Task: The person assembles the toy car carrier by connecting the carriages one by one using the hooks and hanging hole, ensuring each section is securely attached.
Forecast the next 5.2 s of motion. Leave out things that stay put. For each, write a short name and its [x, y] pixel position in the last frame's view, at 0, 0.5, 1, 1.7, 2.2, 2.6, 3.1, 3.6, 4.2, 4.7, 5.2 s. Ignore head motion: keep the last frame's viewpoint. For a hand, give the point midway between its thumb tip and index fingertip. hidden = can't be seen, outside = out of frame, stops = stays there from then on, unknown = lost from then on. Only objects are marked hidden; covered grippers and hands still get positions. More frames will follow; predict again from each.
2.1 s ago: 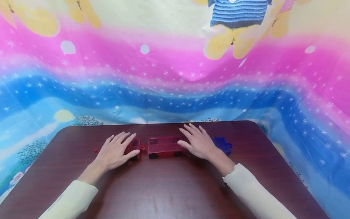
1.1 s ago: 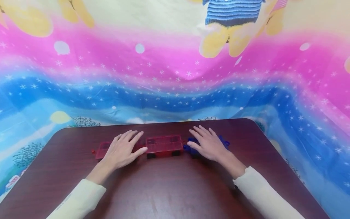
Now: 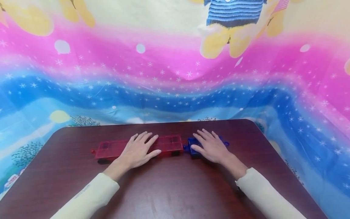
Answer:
left hand: [160, 144] [166, 145] [170, 146] [173, 145] unknown

